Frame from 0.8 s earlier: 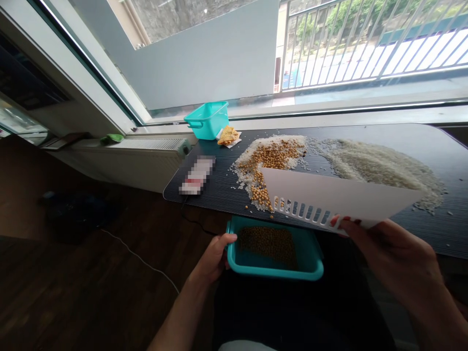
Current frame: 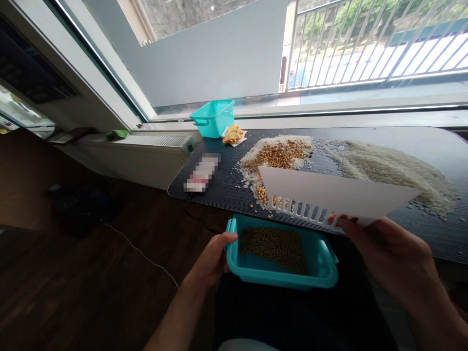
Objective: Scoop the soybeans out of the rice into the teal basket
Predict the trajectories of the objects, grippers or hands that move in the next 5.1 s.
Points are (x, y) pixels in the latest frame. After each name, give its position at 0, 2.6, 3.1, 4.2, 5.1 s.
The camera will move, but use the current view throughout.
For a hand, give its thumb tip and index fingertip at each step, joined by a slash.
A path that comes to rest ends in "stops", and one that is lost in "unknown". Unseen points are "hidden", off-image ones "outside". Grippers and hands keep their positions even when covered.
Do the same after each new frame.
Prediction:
teal basket with green beans: (281, 253) (321, 269) (321, 271) (268, 250) (298, 262)
white slotted plastic scraper: (328, 199) (392, 198) (387, 212) (343, 190) (334, 191)
left hand: (236, 233)/(237, 247) (268, 236)/(262, 256) (268, 237)/(261, 257) (226, 236)/(220, 256) (247, 239)/(243, 260)
right hand: (337, 221)/(335, 216) (402, 223)/(396, 220) (404, 235)/(400, 231) (342, 216)/(344, 209) (346, 214)/(343, 207)

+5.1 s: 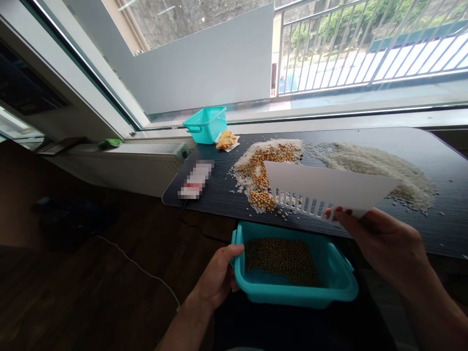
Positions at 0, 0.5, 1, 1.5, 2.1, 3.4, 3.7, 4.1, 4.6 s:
teal basket with green beans: (292, 264) (290, 264) (287, 261) (287, 262) (288, 261) (290, 251) (297, 257) (278, 240) (289, 244)
white slotted plastic scraper: (323, 192) (321, 195) (324, 195) (329, 195) (319, 198) hidden (343, 188) (309, 181) (324, 190)
left hand: (242, 244)/(239, 266) (241, 243)/(236, 265) (239, 244)/(235, 264) (239, 244)/(234, 263) (239, 243)/(235, 262) (248, 235)/(242, 247) (250, 234)/(241, 249) (245, 229)/(236, 242) (253, 230)/(243, 243)

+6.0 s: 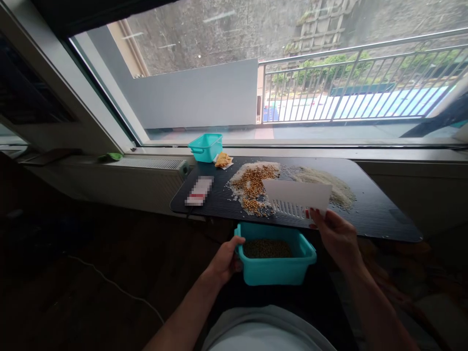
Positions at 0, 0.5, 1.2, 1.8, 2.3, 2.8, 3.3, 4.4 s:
teal basket with green beans: (275, 253) (274, 252) (273, 254) (272, 254) (272, 254) (271, 253) (268, 253) (260, 251)
white slotted plastic scraper: (297, 200) (293, 199) (286, 200) (290, 203) (288, 205) (280, 200) (278, 197) (268, 199)
left hand: (245, 238)/(237, 248) (243, 238)/(236, 248) (243, 238)/(235, 249) (242, 239)/(234, 250) (242, 239)/(234, 250) (240, 239)/(232, 251) (238, 238)/(230, 250) (232, 237)/(225, 249)
right hand: (310, 210)/(307, 208) (304, 210)/(302, 209) (298, 210)/(297, 207) (303, 215)/(301, 212) (302, 216)/(300, 215) (293, 208)/(291, 208) (291, 205)/(289, 205) (281, 206)/(280, 206)

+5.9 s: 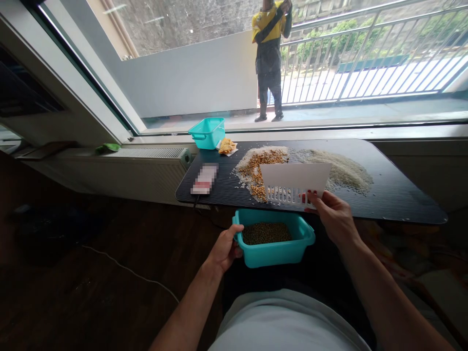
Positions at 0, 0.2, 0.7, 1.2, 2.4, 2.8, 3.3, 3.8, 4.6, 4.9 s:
white slotted plastic scraper: (295, 184) (293, 184) (293, 183) (293, 185) (288, 188) (301, 187) (328, 181) (323, 182) (317, 183) (311, 184)
right hand: (308, 192)/(305, 190) (306, 191)/(304, 190) (305, 190)/(303, 189) (306, 192)/(304, 190) (303, 197)/(302, 195) (314, 197)/(313, 194) (336, 191)/(336, 191) (332, 190)/(333, 190) (326, 191)/(327, 190) (322, 192)/(322, 191)

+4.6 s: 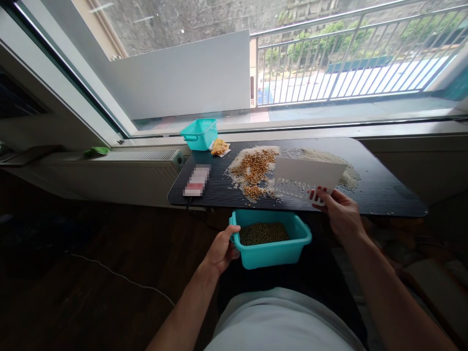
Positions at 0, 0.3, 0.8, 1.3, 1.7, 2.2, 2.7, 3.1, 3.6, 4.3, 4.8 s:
teal basket with green beans: (271, 239) (271, 238) (270, 238) (270, 238) (270, 238) (267, 237) (260, 236) (257, 235) (261, 237) (266, 238) (267, 239)
white slotted plastic scraper: (307, 181) (302, 183) (304, 184) (299, 185) (296, 187) (283, 188) (273, 185) (281, 185) (286, 193) (301, 194) (297, 194)
left hand: (239, 226)/(232, 238) (239, 226)/(233, 238) (239, 226)/(232, 238) (240, 226)/(233, 236) (240, 226)/(234, 236) (237, 227)/(230, 238) (231, 226)/(223, 240) (228, 226)/(221, 239) (232, 226)/(225, 239) (236, 226)/(229, 239) (238, 227)/(230, 239)
right hand: (316, 189)/(317, 188) (313, 190)/(313, 189) (316, 193)/(316, 191) (311, 194)/(310, 192) (308, 196)/(307, 194) (295, 196)/(294, 193) (284, 192)/(283, 190) (293, 194)/(292, 191) (297, 202)/(296, 199) (306, 212)/(307, 208) (301, 214)/(302, 214)

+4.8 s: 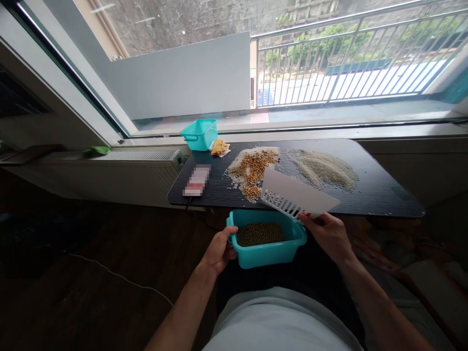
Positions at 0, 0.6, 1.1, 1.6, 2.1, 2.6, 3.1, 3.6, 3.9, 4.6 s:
white slotted plastic scraper: (295, 194) (302, 179) (294, 179) (302, 189) (311, 176) (288, 181) (282, 183) (294, 191) (277, 190) (287, 186)
right hand: (299, 214)/(301, 214) (306, 197)/(306, 198) (299, 196)/(301, 199) (305, 209)/(304, 209) (312, 196)/(313, 198) (296, 198)/(297, 200) (293, 198)/(294, 199) (303, 204)/(301, 206) (290, 204)/(288, 206) (296, 200)/(294, 203)

